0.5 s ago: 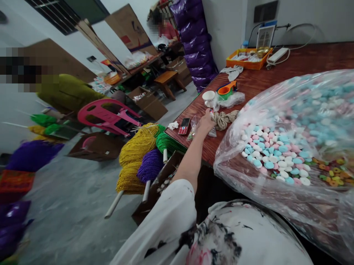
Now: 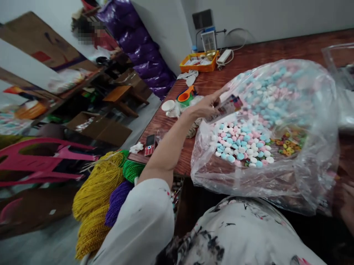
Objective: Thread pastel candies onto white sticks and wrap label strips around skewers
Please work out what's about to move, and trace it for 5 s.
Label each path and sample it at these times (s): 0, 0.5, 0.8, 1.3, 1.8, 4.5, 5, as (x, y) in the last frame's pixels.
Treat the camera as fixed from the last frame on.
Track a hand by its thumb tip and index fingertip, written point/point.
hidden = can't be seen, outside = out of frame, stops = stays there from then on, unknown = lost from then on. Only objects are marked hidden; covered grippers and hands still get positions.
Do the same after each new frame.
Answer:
thin stack of printed label strips: hidden (325, 191) (325, 191) (333, 188) (281, 171) (216, 165) (216, 165)
left hand: (213, 110)/(218, 91) (221, 119)/(221, 110) (229, 176)/(232, 174) (233, 178)/(234, 174) (290, 181)/(292, 181) (239, 166)/(248, 164) (245, 173)/(252, 173)

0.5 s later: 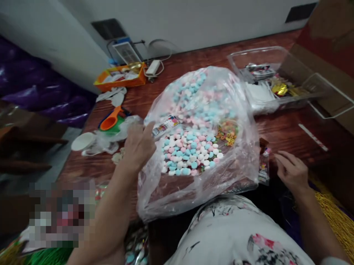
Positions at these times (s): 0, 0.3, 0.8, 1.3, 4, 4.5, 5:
thin stack of printed label strips: (264, 165) (264, 165) (267, 160) (224, 170) (171, 192) stops
bundle of white sticks: (267, 90) (267, 90) (267, 90) (267, 90) hidden (286, 65) hidden
left hand: (162, 139)/(160, 129) (192, 194)/(195, 189) (195, 193)/(196, 189) (227, 179)/(232, 176) (197, 178)/(203, 173) (203, 183)/(209, 180) (201, 189)/(208, 184)
right hand: (281, 161)/(275, 155) (293, 128)/(287, 123) (270, 158)/(275, 143) (232, 180)/(236, 163) unknown

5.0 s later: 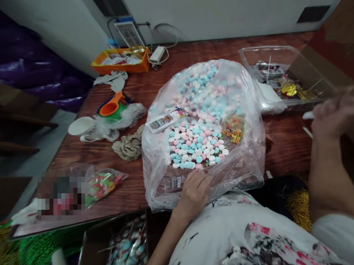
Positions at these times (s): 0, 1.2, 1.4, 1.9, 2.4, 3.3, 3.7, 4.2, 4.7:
bundle of white sticks: hidden (254, 199) (240, 189) (254, 168) (254, 171) (252, 170) (253, 170) (247, 171) (247, 171)
left hand: (205, 183)/(213, 179) (274, 218)/(268, 181) (237, 188)/(236, 170) (212, 165)/(211, 156) (215, 157)/(213, 159) (211, 165)/(218, 165) (217, 164)/(217, 164) (217, 169)/(219, 168) (215, 171)/(222, 166)

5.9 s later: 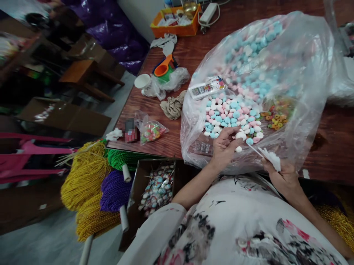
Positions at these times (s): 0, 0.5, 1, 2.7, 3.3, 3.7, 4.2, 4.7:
round white candy: (241, 136) (244, 138) (249, 141) hidden (258, 149) (256, 151) (257, 151) (256, 154)
small yellow ring candy: hidden hidden hidden hidden (249, 139) (250, 140) (251, 144) (252, 149)
left hand: (244, 140)/(240, 130) (246, 145)/(245, 137) (246, 147)/(250, 142) (276, 124)/(279, 124) (253, 142)/(249, 136) (249, 145)/(251, 140) (248, 150)/(256, 144) (254, 150)/(252, 145)
right hand: (262, 161)/(258, 162) (260, 162)/(259, 166) (261, 164)/(259, 170) unknown

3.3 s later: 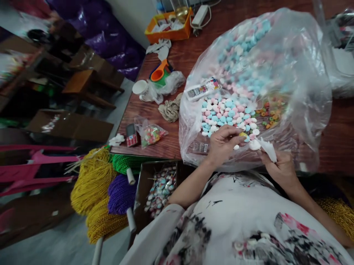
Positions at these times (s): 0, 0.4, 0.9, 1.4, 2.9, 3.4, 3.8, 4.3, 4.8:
bundle of white sticks: (269, 150) (264, 152) (267, 155) (265, 159) hidden (279, 155) (277, 153) (266, 150) (267, 149)
single white stick: (253, 143) (251, 144) (253, 146) (252, 150) hidden (263, 146) (258, 144) (250, 143) (251, 143)
round white candy: (254, 145) (253, 147) (253, 147) (253, 151) hidden (267, 150) (263, 149) (254, 147) (255, 148)
small yellow ring candy: (243, 135) (244, 137) (246, 141) (247, 146) hidden (265, 147) (261, 146) (252, 145) (253, 145)
round pink candy: hidden hidden hidden hidden hidden (232, 138) (232, 133) (237, 128) (239, 129)
left hand: (247, 139)/(244, 133) (244, 141)/(245, 137) (244, 147)/(251, 140) (248, 146)/(247, 141) (234, 137)/(236, 137) (232, 142)/(235, 141) (237, 139)/(234, 130) (242, 134)/(237, 125) (244, 136)/(239, 125)
right hand: (259, 154)/(258, 159) (259, 156)/(260, 163) (263, 157)/(259, 160) (262, 160)/(254, 157) unknown

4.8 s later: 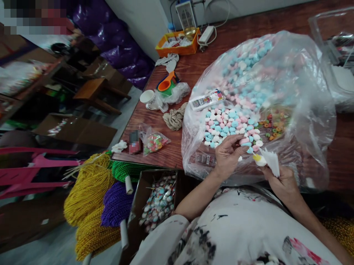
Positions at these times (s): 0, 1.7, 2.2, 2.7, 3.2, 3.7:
bundle of white sticks: (272, 162) hidden hidden hidden (318, 166) (320, 168)
single white stick: (256, 155) hidden hidden hidden (291, 158) (293, 160)
round white candy: (260, 160) hidden hidden hidden (292, 156) (293, 158)
small yellow ring candy: (257, 158) hidden hidden hidden (292, 154) (293, 155)
round pink candy: (244, 141) hidden hidden hidden (292, 148) (294, 150)
left hand: (249, 149)/(244, 137) (242, 154)/(246, 152) (108, 149)/(114, 146) unknown

